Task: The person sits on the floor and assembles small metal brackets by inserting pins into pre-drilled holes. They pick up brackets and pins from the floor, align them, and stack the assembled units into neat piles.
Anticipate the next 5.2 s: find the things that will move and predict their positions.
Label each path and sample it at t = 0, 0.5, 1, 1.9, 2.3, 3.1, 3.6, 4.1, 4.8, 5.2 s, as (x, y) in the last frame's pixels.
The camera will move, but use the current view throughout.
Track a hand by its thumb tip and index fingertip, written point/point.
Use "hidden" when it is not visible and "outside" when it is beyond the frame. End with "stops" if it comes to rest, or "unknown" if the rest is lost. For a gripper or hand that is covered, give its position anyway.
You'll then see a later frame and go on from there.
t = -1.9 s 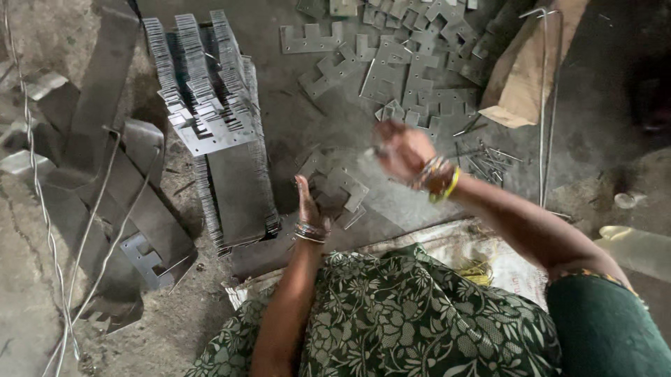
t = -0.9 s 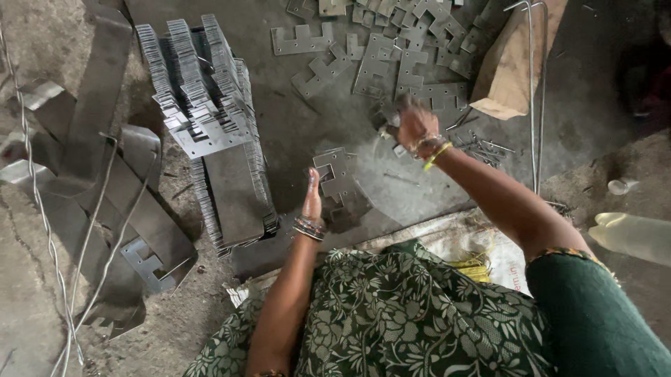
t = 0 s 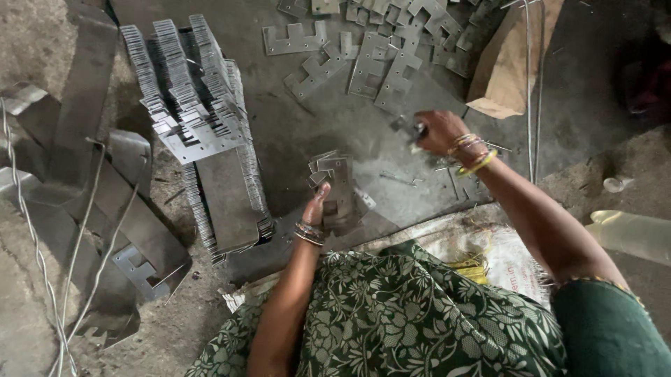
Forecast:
bundle of E-shaped metal plates: (339, 193) (332, 196) (333, 192) (323, 197) (326, 200) (250, 218) (273, 215) (315, 204) (332, 209) (328, 206)
left hand: (328, 173)/(341, 174) (323, 174)/(331, 171) (313, 177)/(339, 180) (303, 187)/(326, 187) (301, 186)/(331, 181) (212, 227)/(231, 197) (237, 215)/(264, 196) (285, 194)/(312, 184) (307, 193)/(333, 196) (305, 194)/(330, 190)
right hand: (405, 144)/(406, 129) (405, 80)/(381, 67) (385, 110)/(381, 95) (399, 136)/(392, 115) (393, 128)/(403, 106) (330, 174)/(318, 159) (401, 134)/(415, 136) (403, 191)/(408, 180) (380, 197)/(400, 183) (390, 186)/(391, 180)

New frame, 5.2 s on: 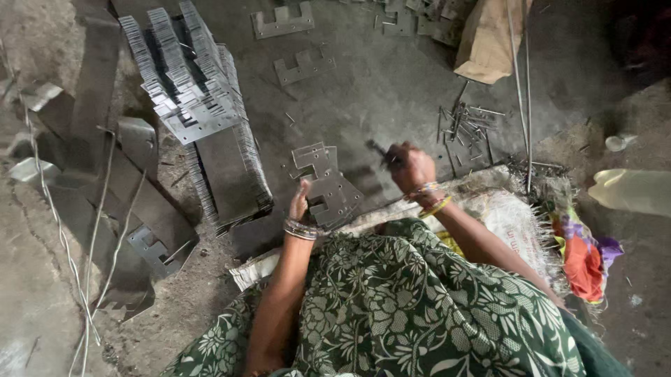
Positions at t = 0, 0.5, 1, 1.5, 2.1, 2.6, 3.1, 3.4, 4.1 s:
bundle of E-shaped metal plates: (326, 184) (332, 176) (340, 183) (314, 185) (327, 181) (372, 162) (351, 168) (361, 167) (368, 169)
left hand: (302, 173)/(327, 169) (334, 168)/(345, 164) (344, 176)/(348, 169) (302, 173)/(310, 169) (318, 175)/(321, 170) (359, 173)/(356, 158) (334, 150)/(330, 151) (345, 153)/(347, 145) (332, 153)/(339, 135)
right hand: (386, 161)/(386, 156) (358, 179)/(355, 154) (401, 164)/(404, 144) (363, 159)/(376, 141) (360, 172)/(355, 154) (373, 176)/(390, 125) (364, 181)/(361, 147) (376, 179)/(382, 143) (384, 181)/(391, 137)

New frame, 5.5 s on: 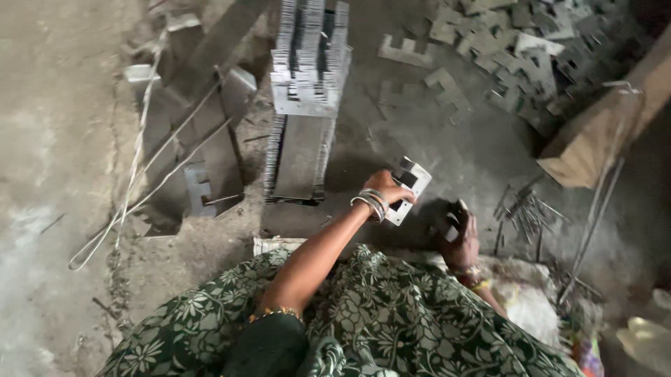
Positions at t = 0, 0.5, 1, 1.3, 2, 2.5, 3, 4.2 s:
bundle of E-shaped metal plates: (404, 190) (312, 113) (317, 112) (308, 110) (313, 106) (314, 97) (319, 101) hidden
long bent wire hook: (600, 197) (600, 197) (600, 197) (600, 197) (600, 197) (600, 197) (600, 197) (601, 180)
left hand: (413, 202)/(401, 187) (309, 134)/(315, 106) (306, 135)/(330, 95) (298, 134)/(282, 74) (322, 222)/(312, 199) (267, 81)/(258, 60) (278, 49)/(287, 32) (317, 214)/(338, 179)
right hand: (436, 227)/(459, 201) (438, 228)/(453, 203) (379, 173)/(381, 136) (318, 152)/(305, 94) (319, 122)/(319, 74) (312, 111)/(352, 38) (309, 110)/(357, 53) (583, 251)/(586, 250)

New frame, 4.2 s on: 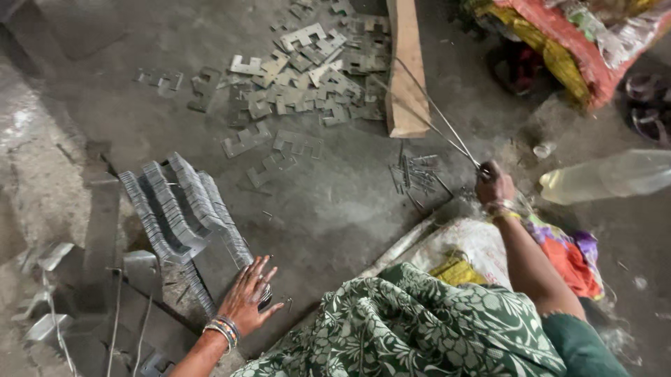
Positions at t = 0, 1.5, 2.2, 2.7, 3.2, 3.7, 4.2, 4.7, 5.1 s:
long bent wire hook: (435, 117) (374, 125) (357, 62) outside (347, 51) outside (282, 1) (337, 96) (322, 15)
heap of loose E-shaped metal plates: (304, 75) (293, 100) (283, 110) (291, 116) (292, 112) (295, 114) (295, 114) (300, 103) (298, 112)
left hand: (281, 305)/(274, 265) (277, 300)/(271, 275) (278, 312)/(272, 290) (281, 303)/(281, 298) (282, 299)/(280, 286) (284, 316)/(283, 304) (290, 322)/(284, 305) (288, 317)/(279, 299) (286, 313)/(280, 295)
right hand: (475, 164)/(477, 161) (363, 182)/(373, 158) (358, 119)/(371, 104) (328, 2)/(337, 2) (358, 130)/(368, 113) (333, 27)/(334, 27) (301, 51)/(303, 35) (370, 141)/(372, 121) (329, 56)/(345, 48)

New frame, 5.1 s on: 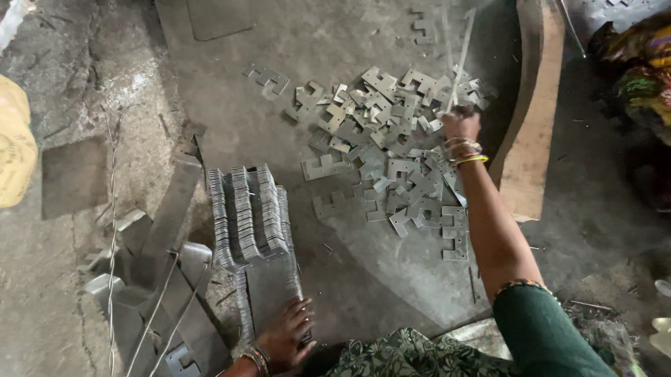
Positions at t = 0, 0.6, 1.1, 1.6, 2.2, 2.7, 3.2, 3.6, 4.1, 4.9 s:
long bent wire hook: (455, 63) (340, 96) (403, 179) (411, 134) (415, 189) (501, 141) (445, 206) (433, 130) (408, 208) (440, 206)
heap of loose E-shaped metal plates: (388, 147) (394, 134) (397, 140) (397, 154) (409, 166) (407, 171) (395, 177) (385, 175) (394, 192) (395, 197)
left hand: (311, 347)/(311, 324) (316, 345)/(313, 323) (319, 339)/(314, 315) (318, 336)/(314, 313) (318, 336)/(313, 311) stops
right hand: (443, 102)/(462, 98) (354, 139)/(354, 120) (465, 219)/(460, 203) (434, 169)/(436, 157) (479, 242)/(475, 217) (500, 183)/(500, 179) (443, 275)/(462, 246) (431, 174)/(439, 158) (424, 277)/(433, 250) (450, 279)/(462, 254)

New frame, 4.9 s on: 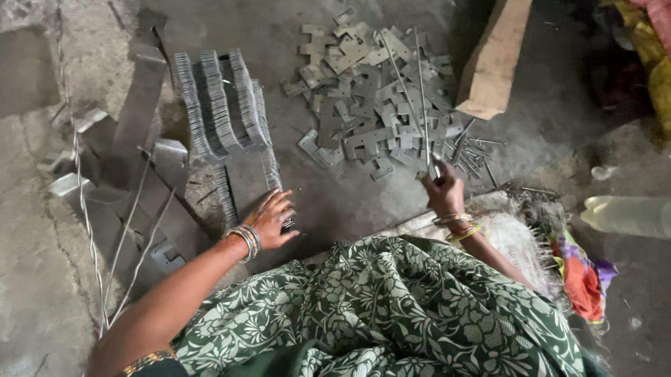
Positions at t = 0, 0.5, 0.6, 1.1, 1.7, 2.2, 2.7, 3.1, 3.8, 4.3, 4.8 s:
long bent wire hook: (415, 103) (440, 155) (445, 163) (461, 127) (453, 102) stops
small bunch of E-shaped metal plates: hidden hidden hidden hidden hidden hidden (348, 167) (358, 185) (356, 189) (361, 181) (365, 177)
left hand: (297, 234)/(292, 212) (302, 236)/(298, 208) (306, 234)/(303, 204) (317, 244)/(317, 216) (354, 173)/(362, 150) (352, 170)/(359, 150) (344, 155)/(345, 144) (359, 156)/(349, 151) (360, 166)/(345, 159) (364, 169)/(367, 163) (352, 152)/(351, 150)
right hand: (421, 178)/(433, 155) (418, 227)/(438, 205) (426, 238)/(446, 212) (452, 205)/(466, 185) (424, 160)/(442, 147) (420, 160)/(440, 138) (416, 140)/(423, 128) (398, 178)/(391, 158) (409, 172)/(419, 161) (427, 168)/(460, 146) (414, 170)/(412, 154)

